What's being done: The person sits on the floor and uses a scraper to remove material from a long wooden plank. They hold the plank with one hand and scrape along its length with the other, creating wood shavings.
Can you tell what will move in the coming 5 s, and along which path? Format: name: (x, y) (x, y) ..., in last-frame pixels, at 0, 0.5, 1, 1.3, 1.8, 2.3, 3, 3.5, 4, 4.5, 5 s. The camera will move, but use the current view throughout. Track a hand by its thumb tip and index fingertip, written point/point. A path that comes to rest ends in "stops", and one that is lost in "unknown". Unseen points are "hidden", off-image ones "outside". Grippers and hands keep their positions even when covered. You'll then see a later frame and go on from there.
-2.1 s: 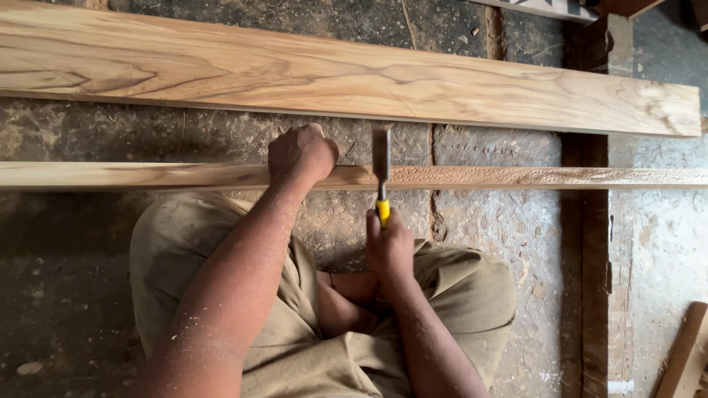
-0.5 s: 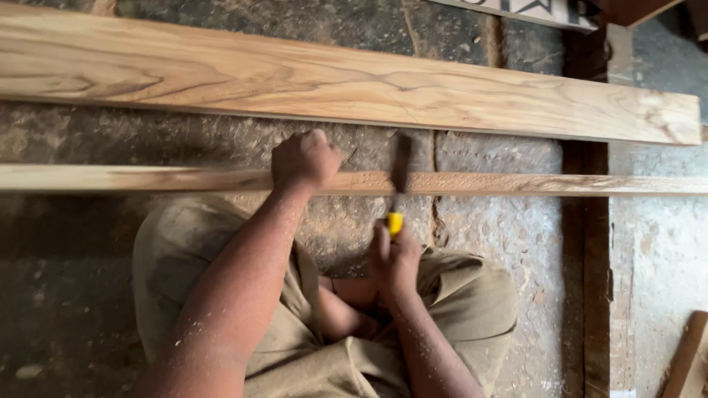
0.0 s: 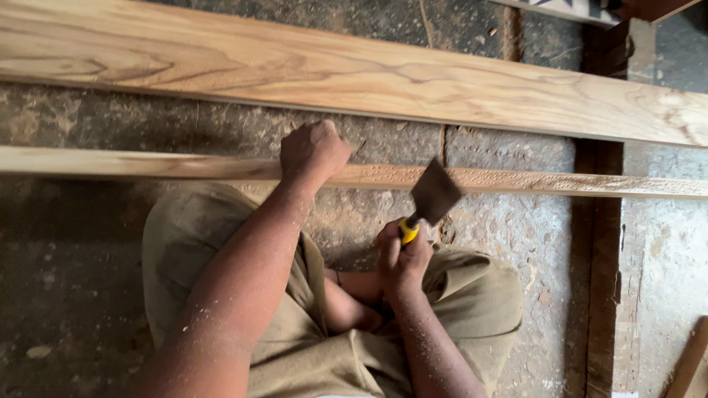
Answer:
wide chisel with yellow and black handle: (421, 212) (373, 192) (398, 187) (382, 181) (429, 188) (409, 205) (430, 207) (382, 191) (392, 214) (396, 223) (391, 205)
left hand: (342, 143)/(332, 149) (334, 137)/(328, 146) (331, 140)/(323, 150) (332, 140)/(327, 152) (334, 134)/(329, 150) (330, 136)/(327, 153) (319, 128)/(315, 141) (310, 130)/(308, 147) (314, 130)/(307, 146) (310, 125)/(304, 140) (316, 129)/(310, 141)
right hand: (391, 228)/(388, 229) (376, 219)/(377, 229) (382, 214)/(378, 220) (376, 215)/(377, 223) (393, 210)/(388, 217) (382, 217)/(379, 219) (394, 221)/(387, 225) (365, 212)/(366, 220) (403, 247)/(415, 221) stops

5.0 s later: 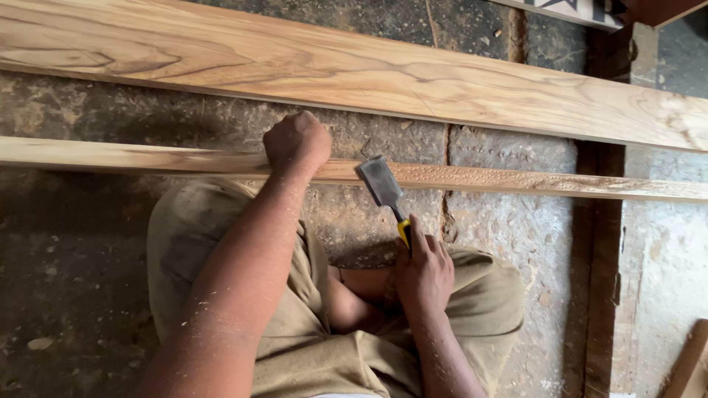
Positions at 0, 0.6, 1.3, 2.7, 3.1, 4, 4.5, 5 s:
wide chisel with yellow and black handle: (394, 207) (401, 215) (396, 218) (401, 185) (439, 186) (426, 180) (466, 193) (463, 208)
long narrow wooden plank: (354, 171) (361, 170) (357, 171) (415, 168) (399, 168) (395, 168) (394, 172) (392, 174)
left hand: (321, 130)/(315, 142) (315, 129)/(311, 146) (317, 133)/(309, 149) (356, 193)/(343, 154) (354, 115)/(332, 143) (351, 131)/(337, 148) (352, 136)/(331, 151) (354, 140)/(335, 153)
right hand: (404, 250)/(419, 223) (407, 249)/(420, 219) (405, 253)/(415, 225) (389, 218)/(397, 209) (420, 213)/(429, 217) (414, 211)/(417, 213) (435, 210)/(431, 208) (433, 222)/(430, 222)

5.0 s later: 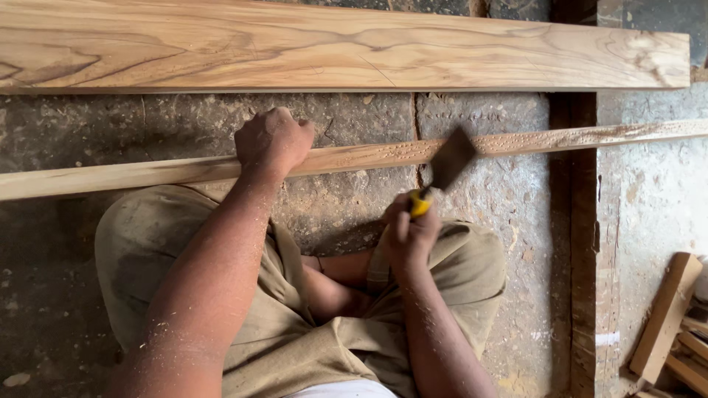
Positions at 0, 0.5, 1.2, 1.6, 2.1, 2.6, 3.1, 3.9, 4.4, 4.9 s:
wide chisel with yellow and black handle: (433, 186) (398, 173) (385, 176) (388, 167) (420, 170) (419, 185) (381, 171) (403, 172) (423, 188) (374, 165)
right hand: (402, 205)/(401, 204) (388, 205)/(394, 210) (378, 207)/(381, 206) (376, 199)/(379, 205) (390, 192)/(390, 194) (389, 200)/(389, 203) (373, 209)/(376, 210) (382, 204)/(383, 212) (387, 208)/(382, 206) (368, 200)/(371, 205)

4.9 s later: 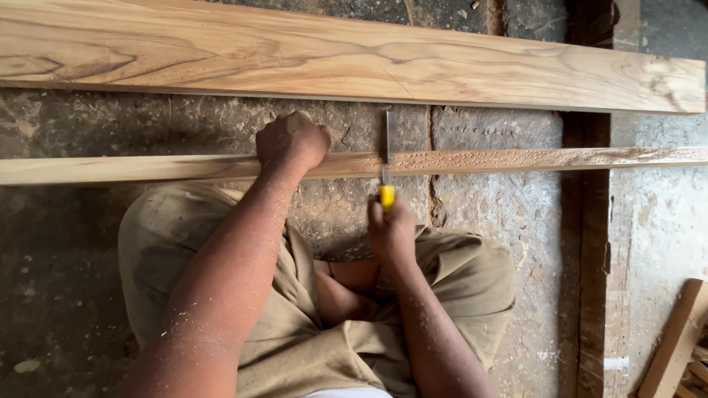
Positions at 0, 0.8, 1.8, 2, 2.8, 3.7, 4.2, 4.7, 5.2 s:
wide chisel with yellow and black handle: (386, 171) (384, 169) (402, 195) (395, 179) (413, 181) (399, 197) (392, 178) (442, 193) (424, 198)
left hand: (327, 131)/(308, 151) (322, 128)/(310, 150) (327, 131)/(310, 153) (324, 130)/(307, 149) (313, 134)/(306, 149) (312, 136)/(306, 150) (315, 131)/(308, 147) (311, 133)/(305, 147) (310, 135)/(306, 149)
right hand: (379, 205)/(381, 211) (376, 204)/(380, 208) (380, 209)/(380, 208) (373, 211)/(370, 211) (384, 208)/(379, 207) (381, 217)/(378, 216) (382, 215)/(383, 219) (409, 210)/(402, 214) (401, 214)/(400, 211)

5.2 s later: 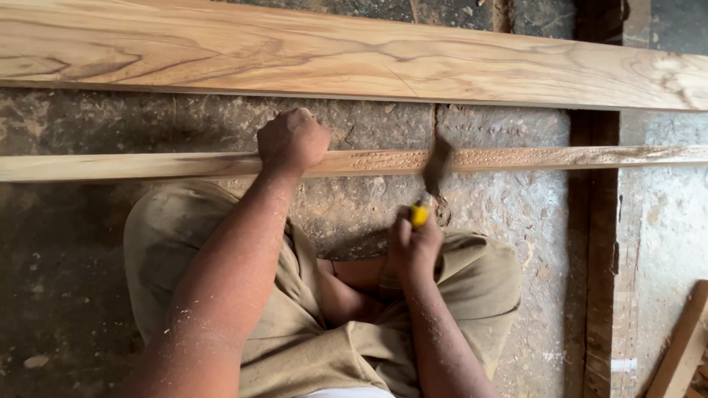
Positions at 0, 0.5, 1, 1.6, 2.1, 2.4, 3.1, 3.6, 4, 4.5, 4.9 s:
wide chisel with yellow and black handle: (427, 196) (420, 175) (459, 180) (401, 182) (404, 175) (405, 178) (426, 190) (405, 169) (419, 167) (462, 185) (455, 189)
long narrow wooden plank: (375, 161) (375, 161) (376, 163) (386, 160) (388, 157) (388, 160) (389, 163) (390, 162) stops
left hand: (313, 132)/(309, 146) (320, 128)/(306, 135) (304, 187)/(293, 173) (326, 117)/(317, 135) (329, 120)/(314, 138) (326, 126)/(312, 138) (326, 128)/(312, 141) (331, 123)/(313, 142) (324, 129)/(313, 144) stops
right hand: (404, 212)/(402, 209) (404, 207)/(404, 216) (426, 203)/(421, 205) (387, 204)/(389, 209) (394, 211)/(396, 216) (393, 203)/(397, 208) (401, 203)/(403, 209) (395, 200)/(401, 210) (405, 201)/(405, 207) (426, 204)/(421, 209) (424, 209)/(418, 210)

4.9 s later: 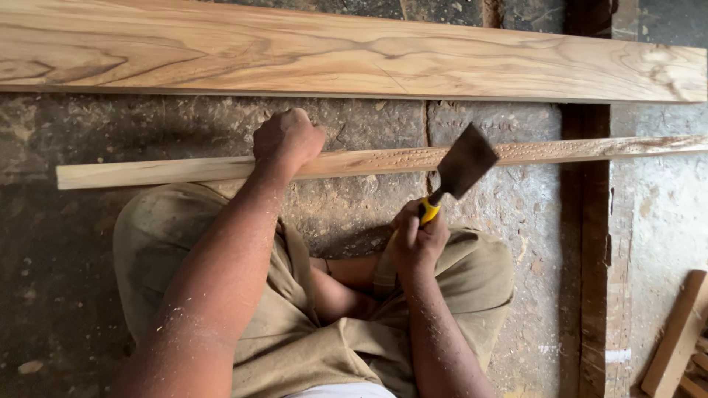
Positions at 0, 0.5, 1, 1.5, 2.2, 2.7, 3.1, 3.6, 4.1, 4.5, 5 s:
wide chisel with yellow and black handle: (444, 190) (396, 183) (418, 175) (437, 193) (423, 190) (422, 197) (407, 200) (382, 175) (424, 184) (417, 183) (386, 187)
right hand: (413, 210)/(408, 212) (385, 213)/(387, 215) (397, 205)/(397, 213) (408, 209)/(404, 210) (396, 211)/(396, 214) (398, 214)/(395, 219) (383, 215)/(381, 217) (374, 208)/(380, 216) (397, 204)/(392, 204) (389, 203)/(387, 208) (372, 210)/(374, 212)

